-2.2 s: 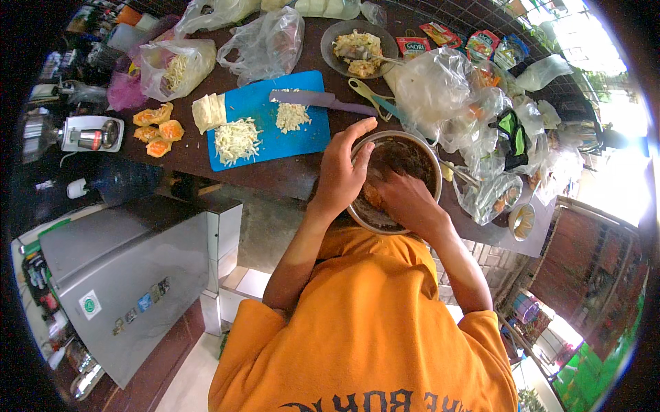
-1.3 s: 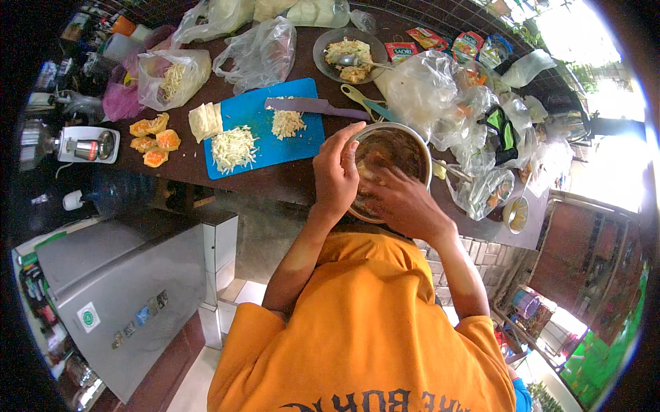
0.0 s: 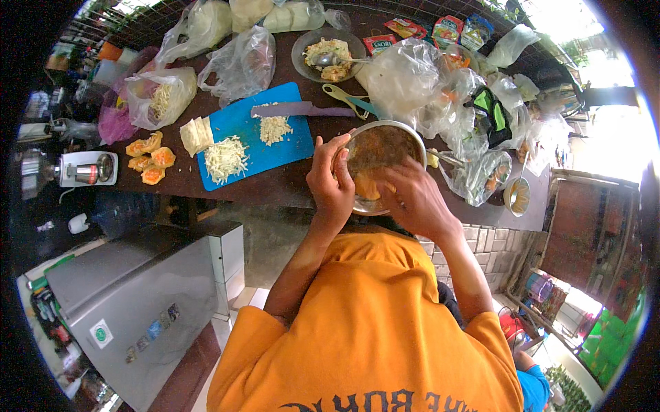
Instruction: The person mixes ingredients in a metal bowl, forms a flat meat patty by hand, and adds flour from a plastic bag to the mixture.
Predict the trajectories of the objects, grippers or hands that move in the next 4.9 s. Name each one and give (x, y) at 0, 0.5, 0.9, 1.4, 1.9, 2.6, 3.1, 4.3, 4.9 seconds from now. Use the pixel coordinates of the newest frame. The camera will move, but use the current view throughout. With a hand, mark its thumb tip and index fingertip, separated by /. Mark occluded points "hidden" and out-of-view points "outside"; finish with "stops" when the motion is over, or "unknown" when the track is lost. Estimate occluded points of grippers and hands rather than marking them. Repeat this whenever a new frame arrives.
orange dough lump: (368, 184) (361, 170) (360, 174) (361, 168) (353, 158) (374, 176) (365, 172) stops
left hand: (341, 151)/(342, 138) (343, 151)/(347, 139) (339, 148)/(340, 135) (334, 140)/(331, 127) (334, 142)/(332, 131) (334, 142)/(336, 132) (347, 147)/(342, 134) (334, 142)/(323, 122) (333, 144)/(333, 129)
right hand: (378, 199)/(373, 178) (367, 188)/(364, 172) (368, 183)/(368, 175) (365, 176)/(378, 168) (353, 181)/(346, 162) (381, 190)/(376, 168) (365, 170)/(364, 157) (363, 188)/(356, 175) (365, 156)/(361, 148)

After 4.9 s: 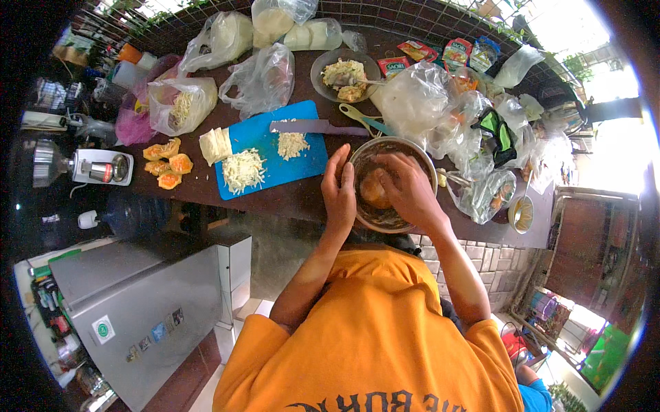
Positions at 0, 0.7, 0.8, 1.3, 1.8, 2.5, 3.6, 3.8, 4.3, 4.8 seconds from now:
metal mixing bowl: (390, 184) (393, 181) (395, 180) (395, 180) (385, 173) (384, 170) (385, 169) (390, 171) stops
orange dough lump: (374, 188) (382, 202) (378, 187) (378, 194) (375, 173) (374, 164) (400, 167) (399, 169) (387, 161) (391, 175)
left hand: (348, 160)/(349, 145) (359, 159)/(359, 146) (360, 159)/(360, 145) (360, 157)/(359, 144) (348, 155)/(347, 141) (353, 158)/(343, 142) (362, 156)/(346, 131) (395, 171)/(386, 136) (385, 147)/(375, 127) (375, 147)/(394, 139)
right hand: (379, 172)/(374, 164) (383, 194)/(381, 184) (382, 188)/(382, 183) (381, 203)/(373, 193) (419, 166)/(403, 153) (393, 169)/(390, 157) (412, 140)/(383, 140) (412, 146)/(387, 144) (434, 155)/(396, 131) (388, 186)/(390, 147)

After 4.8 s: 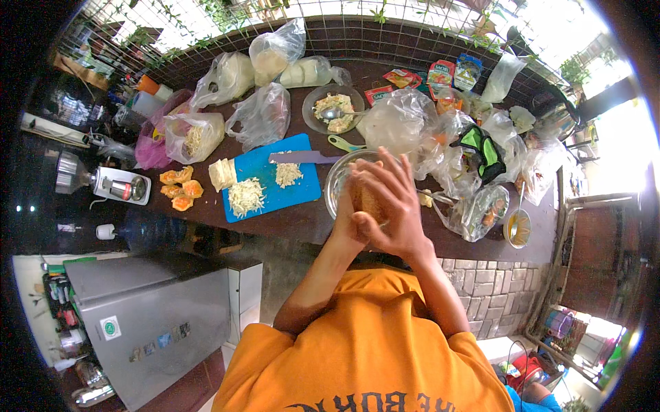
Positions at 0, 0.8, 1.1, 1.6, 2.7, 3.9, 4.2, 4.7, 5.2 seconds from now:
orange dough lump: (367, 198) (352, 190) (359, 191) (357, 196) (369, 201) (386, 187) (380, 191) (376, 179) (385, 206)
left hand: (353, 173)/(375, 165) (330, 165)/(354, 148) (337, 163)/(372, 143) (322, 162)/(366, 142) (334, 158)/(389, 157) (339, 154)/(366, 126) (337, 172)/(364, 124) (367, 199)/(374, 146) (395, 203)/(390, 153)
right hand: (361, 207)/(360, 171) (413, 207)/(402, 138) (353, 209)/(352, 148) (363, 217)/(367, 135) (430, 193)/(382, 116) (481, 198)/(421, 127) (473, 205)/(411, 128) (395, 223)/(407, 125) (470, 178)/(419, 120)

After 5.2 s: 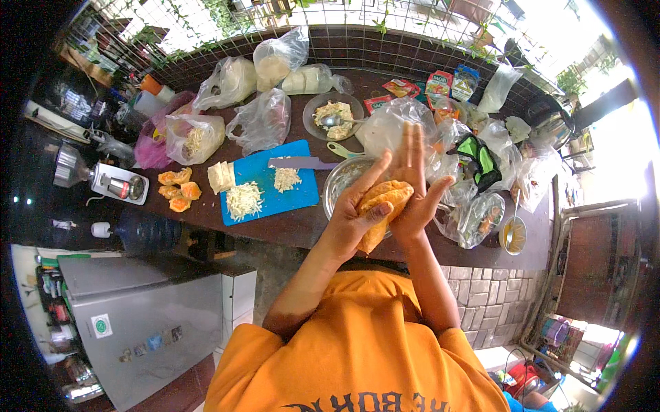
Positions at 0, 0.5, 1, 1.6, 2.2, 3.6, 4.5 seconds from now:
orange dough lump: (382, 209) (363, 202) (367, 207) (381, 204) (363, 193) stops
left hand: (392, 205)/(387, 159) (345, 167)/(372, 149) (338, 159)/(354, 163) (342, 170)/(372, 149) (333, 162)/(363, 163) (319, 170)/(335, 140) (354, 190)/(358, 177)
right hand: (464, 182)/(415, 128) (364, 272)/(386, 160) (400, 251)/(434, 169) (441, 167)/(390, 138) (454, 172)/(400, 139) (352, 220)/(349, 172) (413, 168)/(399, 161)

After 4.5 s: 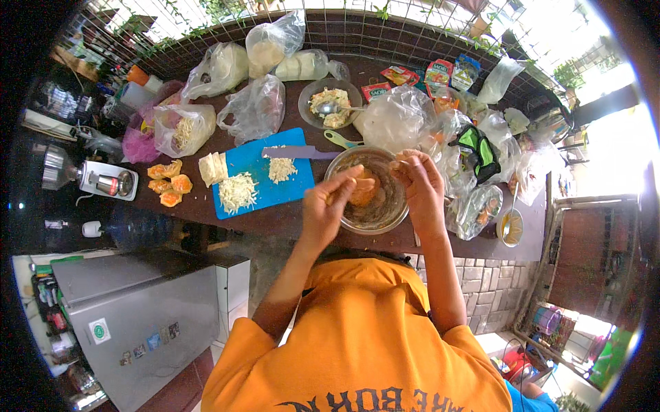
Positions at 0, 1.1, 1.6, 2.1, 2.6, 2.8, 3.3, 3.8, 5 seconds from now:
orange dough lump: (362, 190) (351, 188) (352, 191) (359, 201) (360, 201) (363, 201) (377, 197) stops
left hand: (355, 182)/(359, 168) (349, 165)/(360, 157) (343, 170)/(350, 165) (350, 175)/(354, 169) (357, 174)/(358, 167) (360, 172)/(362, 166) (381, 176)/(358, 137) (367, 166)/(349, 137) (376, 181)/(380, 173)
right hand: (416, 160)/(401, 152) (365, 195)/(358, 172) (367, 200)/(360, 173) (363, 189)/(360, 179) (360, 186)/(361, 180) (367, 186)/(366, 182) (388, 201)/(368, 170) (418, 193)/(360, 172) (436, 219)/(395, 174)

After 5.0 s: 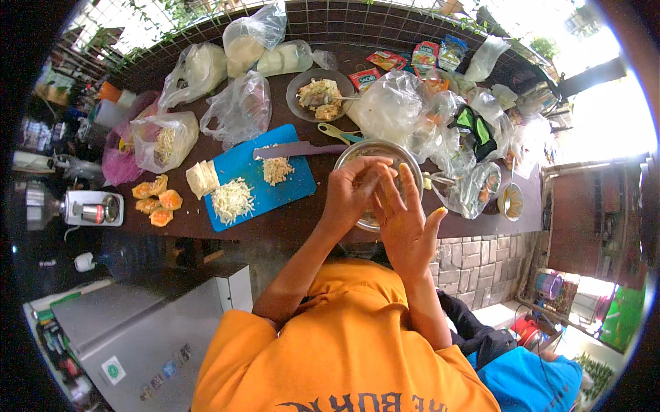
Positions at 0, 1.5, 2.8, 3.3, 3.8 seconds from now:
left hand: (382, 173)/(385, 164) (412, 209)/(384, 171) (376, 163)/(366, 144) (389, 177)/(390, 174) (409, 198)/(378, 163)
right hand: (452, 206)/(402, 164) (431, 176)/(380, 159) (454, 193)/(382, 174) (466, 184)/(400, 168) (465, 187)/(403, 158)

